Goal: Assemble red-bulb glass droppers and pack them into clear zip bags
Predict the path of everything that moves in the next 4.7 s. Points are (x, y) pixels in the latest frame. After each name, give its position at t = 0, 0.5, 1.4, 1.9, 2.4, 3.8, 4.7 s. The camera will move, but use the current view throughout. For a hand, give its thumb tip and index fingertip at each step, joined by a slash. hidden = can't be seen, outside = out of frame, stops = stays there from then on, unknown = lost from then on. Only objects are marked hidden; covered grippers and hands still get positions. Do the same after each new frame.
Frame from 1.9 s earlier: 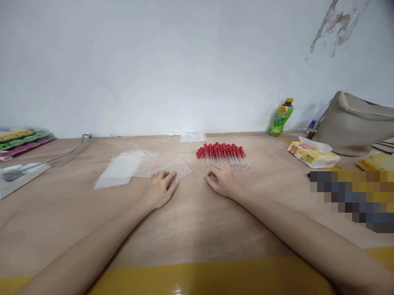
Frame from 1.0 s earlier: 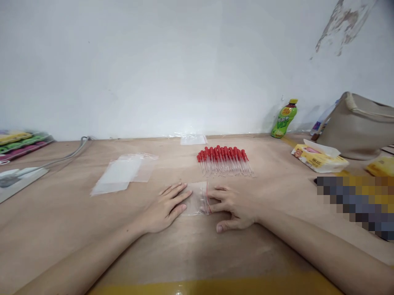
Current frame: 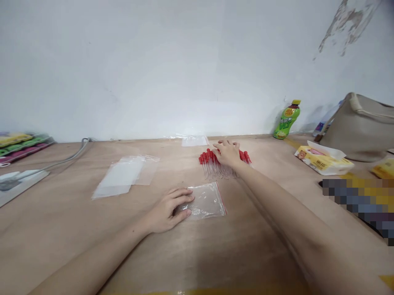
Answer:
red-bulb glass dropper: hidden (221, 153) (213, 200) (205, 205) (202, 203) stops
red-bulb glass dropper: hidden hidden hidden hidden hidden (236, 178) (218, 193)
right hand: (215, 149)/(214, 149) (225, 140)/(225, 143) (227, 200)/(225, 198) (221, 206)/(220, 207) (223, 202)/(224, 207) (248, 165)/(248, 167) (231, 191)/(231, 189)

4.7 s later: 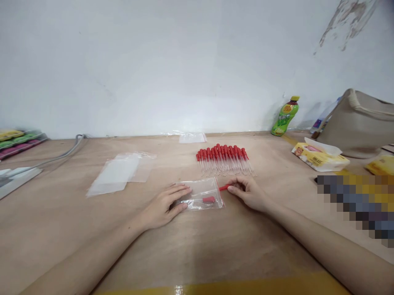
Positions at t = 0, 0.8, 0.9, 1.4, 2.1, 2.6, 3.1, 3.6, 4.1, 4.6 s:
red-bulb glass dropper: (214, 190) (196, 197) stops
red-bulb glass dropper: hidden hidden hidden (221, 152) (229, 177) (225, 181) (204, 193) (195, 194) stops
right hand: (228, 188)/(227, 186) (226, 172)/(224, 172) (227, 161)/(225, 162) (218, 143)/(218, 145) (241, 166)/(243, 168) (235, 173)/(237, 175) (220, 190)/(216, 189) (214, 185)/(211, 185) (226, 150)/(226, 148) (226, 142)/(227, 143)

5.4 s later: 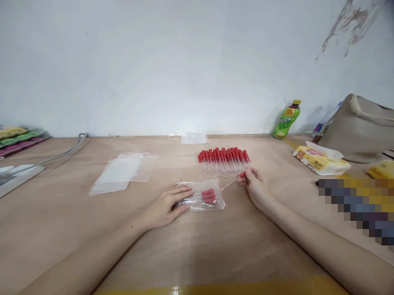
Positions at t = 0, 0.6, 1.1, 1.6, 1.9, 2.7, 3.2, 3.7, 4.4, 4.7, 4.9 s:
red-bulb glass dropper: (235, 180) (235, 179) (228, 182) (208, 192) (201, 194) stops
red-bulb glass dropper: hidden hidden hidden hidden hidden hidden hidden (222, 155) (238, 178) (230, 181) (231, 182)
right hand: (246, 167)/(248, 170) (243, 170)/(246, 173) (237, 176)/(239, 177) (221, 191)/(218, 191) (217, 191)/(214, 193) (215, 196)/(213, 191) (229, 158)/(227, 158) (219, 145)/(219, 148) (252, 167)/(250, 172) (243, 171)/(243, 174) (243, 172)/(243, 176)

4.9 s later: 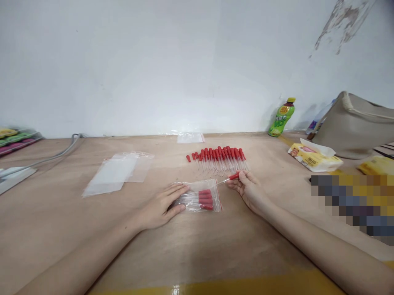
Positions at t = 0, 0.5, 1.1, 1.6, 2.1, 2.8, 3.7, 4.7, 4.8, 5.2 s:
clear zip bag: (198, 197) (197, 196) (197, 195) (198, 196) (177, 194) (165, 168) stops
clear zip bag: hidden hidden hidden (140, 166) (140, 166) (140, 166) hidden (194, 192) (196, 195) (197, 200)
red-bulb glass dropper: (226, 180) (212, 187) (197, 190) (194, 189) hidden hidden hidden hidden hidden hidden
right hand: (238, 171)/(238, 174) (220, 187)/(220, 184) (211, 189)/(209, 190) (212, 186)/(210, 189) (213, 193)/(212, 193) (213, 193)/(212, 194) (213, 192)/(211, 194) (222, 169)/(219, 169) (220, 159)/(219, 161) (211, 147)/(211, 150)

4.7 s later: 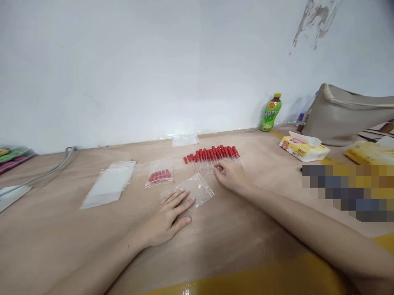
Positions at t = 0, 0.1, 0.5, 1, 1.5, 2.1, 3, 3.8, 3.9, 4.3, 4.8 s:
clear zip bag: (190, 193) (192, 197) (193, 201) (193, 200) (195, 198) (197, 199) (200, 201) stops
red-bulb glass dropper: hidden hidden (208, 155) (218, 156) (218, 181) (204, 198) (198, 202) (197, 206) stops
red-bulb glass dropper: hidden hidden hidden hidden hidden hidden hidden (215, 154) (215, 153) (229, 157) (227, 182)
left hand: (186, 217)/(194, 199) (188, 223)/(198, 205) (187, 224)/(200, 208) (186, 222)/(199, 208) (187, 220)/(200, 207) (188, 220)/(203, 207) (186, 212)/(194, 201) stops
right hand: (216, 168)/(214, 169) (214, 158)/(213, 161) (205, 148)/(206, 150) (223, 140)/(223, 145) (228, 171)/(229, 175) (215, 198)/(214, 196) (214, 197)/(214, 200) (213, 145)/(213, 149) (214, 143)/(213, 147) (235, 143)/(235, 146) (237, 168)/(237, 172)

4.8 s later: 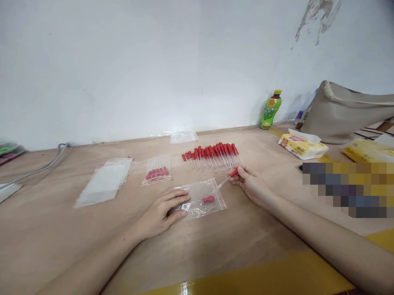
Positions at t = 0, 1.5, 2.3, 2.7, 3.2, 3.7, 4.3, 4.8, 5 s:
red-bulb glass dropper: (227, 179) (198, 203) stops
red-bulb glass dropper: hidden hidden (202, 154) (232, 161) (214, 190) (199, 198) stops
left hand: (185, 212)/(193, 198) (185, 213)/(183, 204) (185, 214)/(187, 199) (184, 214)/(188, 194) (184, 212)/(188, 191) (184, 212)/(189, 192) (185, 214)/(190, 195) stops
right hand: (237, 165)/(236, 169) (218, 187)/(216, 190) (199, 143)/(201, 147) (238, 146)/(237, 152) (227, 183)/(227, 183) (218, 194)/(212, 191) (212, 192)/(215, 196) (220, 162)/(221, 165) (213, 148)/(212, 147)

